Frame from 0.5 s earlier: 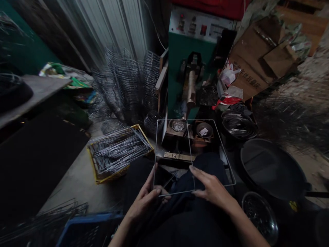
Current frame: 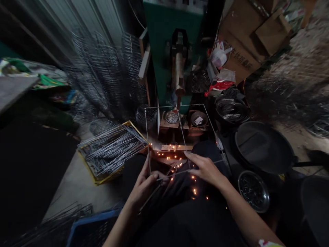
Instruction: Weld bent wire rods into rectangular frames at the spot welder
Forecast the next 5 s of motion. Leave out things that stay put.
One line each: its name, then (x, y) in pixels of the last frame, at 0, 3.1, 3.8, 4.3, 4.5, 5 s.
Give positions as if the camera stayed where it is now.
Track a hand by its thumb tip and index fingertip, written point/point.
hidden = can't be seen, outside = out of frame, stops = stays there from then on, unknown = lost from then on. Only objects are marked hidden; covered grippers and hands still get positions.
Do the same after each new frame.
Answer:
rectangular wire frame with crossbar: (183, 139) hidden hidden (185, 132) (186, 131) (188, 131)
small metal piece: hidden hidden hidden hidden (239, 151) (213, 138)
right hand: (189, 171)/(184, 151) (246, 183)/(244, 181) unknown

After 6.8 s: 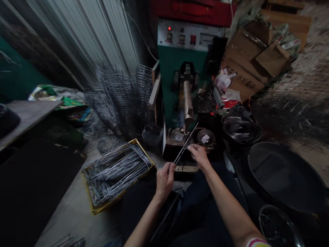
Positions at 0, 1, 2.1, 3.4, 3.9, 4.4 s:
rectangular wire frame with crossbar: (185, 146) (184, 139) (188, 135) (187, 148) (61, 184) hidden
small metal piece: (188, 147) (186, 141) (190, 136) hidden hidden hidden
left hand: (174, 164)/(177, 169) (173, 158)/(177, 161) (176, 150)/(178, 154) (177, 153)/(173, 157) (62, 191)/(73, 186) (107, 215)/(107, 218)
right hand: (188, 146)/(189, 150) (187, 140)/(188, 144) (190, 136)/(192, 140) (221, 170)/(222, 170) (221, 169)/(223, 168) (220, 168)/(221, 167)

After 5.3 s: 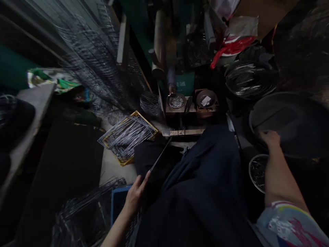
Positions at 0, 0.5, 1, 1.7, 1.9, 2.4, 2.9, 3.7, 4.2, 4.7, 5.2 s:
rectangular bent wire frame: hidden hidden hidden (189, 144) (177, 154) (177, 156) (176, 154) (172, 147) (176, 146) (172, 143) (177, 142)
short straight wire rod: hidden hidden hidden hidden (264, 125) (180, 137) (184, 136) (186, 138) (179, 139) (168, 138) (174, 136)
long dark bent wire rod: (160, 156) (163, 158) (151, 165) stops
left hand: (144, 185)/(151, 172) (148, 177)/(144, 181) (138, 145)/(139, 147) (134, 168)/(138, 161) (147, 185)/(146, 170) (149, 184)/(148, 168) (153, 183)/(152, 167) (148, 182)/(144, 165) (150, 180)/(146, 163) (146, 180)/(141, 161) (149, 179)/(144, 159)
right hand: (258, 133)/(263, 134) (254, 127)/(256, 132) (260, 123)/(261, 123) (256, 127)/(258, 124) (251, 132)/(252, 126) (193, 178)/(184, 166) (192, 180)/(181, 171) (194, 170)/(186, 158) (185, 171)/(178, 160) (182, 174)/(172, 164) (188, 176)/(177, 165)

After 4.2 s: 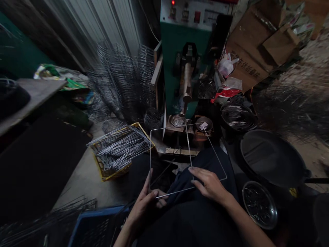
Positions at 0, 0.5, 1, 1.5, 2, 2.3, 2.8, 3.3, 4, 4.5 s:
rectangular bent wire frame: (185, 158) (184, 154) (189, 153) (190, 151) (191, 147) (191, 148) (190, 145) (181, 103) (179, 98) (180, 99)
short straight wire rod: (189, 151) (181, 149) (187, 148) (188, 146) (190, 144) (190, 144) (190, 142) (181, 100) (179, 95) (180, 97)
left hand: (158, 189)/(151, 173) (157, 187)/(149, 169) (161, 186)/(153, 167) (163, 183)/(155, 163) (166, 181)/(156, 162) (169, 182)/(158, 163) (166, 177)/(157, 156) (164, 122)/(159, 112) (161, 115)/(156, 106) (161, 115)/(156, 106)
right hand: (193, 183)/(187, 171) (191, 186)/(183, 174) (196, 188)/(188, 175) (197, 185)/(189, 174) (197, 182)/(189, 171) (198, 183)/(190, 170) (197, 175)/(190, 166) (189, 121)/(188, 114) (187, 114)/(187, 109) (208, 105)/(206, 108)

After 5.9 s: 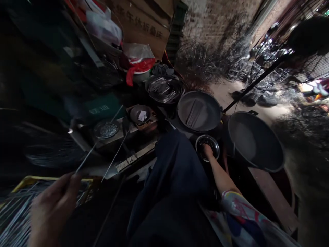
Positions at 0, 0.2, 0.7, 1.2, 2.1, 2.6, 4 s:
rectangular bent wire frame: hidden (108, 147) (102, 155) (105, 148) (65, 147) (60, 140) (51, 150)
short straight wire rod: hidden (124, 155) (111, 157) hidden hidden hidden hidden
small metal piece: hidden hidden hidden (141, 140) (75, 149) (71, 142) (65, 141)
right hand: (202, 147)/(202, 148) (204, 146)/(204, 145) (208, 145)/(208, 144) (141, 140)/(143, 141) (70, 149)/(82, 153) (67, 142)/(82, 146) (60, 140)/(77, 142)

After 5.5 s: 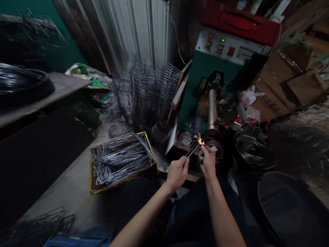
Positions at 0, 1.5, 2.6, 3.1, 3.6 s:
rectangular bent wire frame: (195, 147) (206, 141) (190, 162) (75, 158) hidden
small metal piece: (201, 145) (208, 144) (205, 162) hidden hidden
left hand: (189, 159)/(187, 167) (194, 150)/(191, 157) (185, 170)/(182, 174) (79, 164)/(90, 164) (102, 182)/(100, 181)
right hand: (202, 145)/(202, 150) (210, 143)/(208, 150) (232, 185)/(231, 184) (229, 182)/(230, 182) (226, 180)/(226, 179)

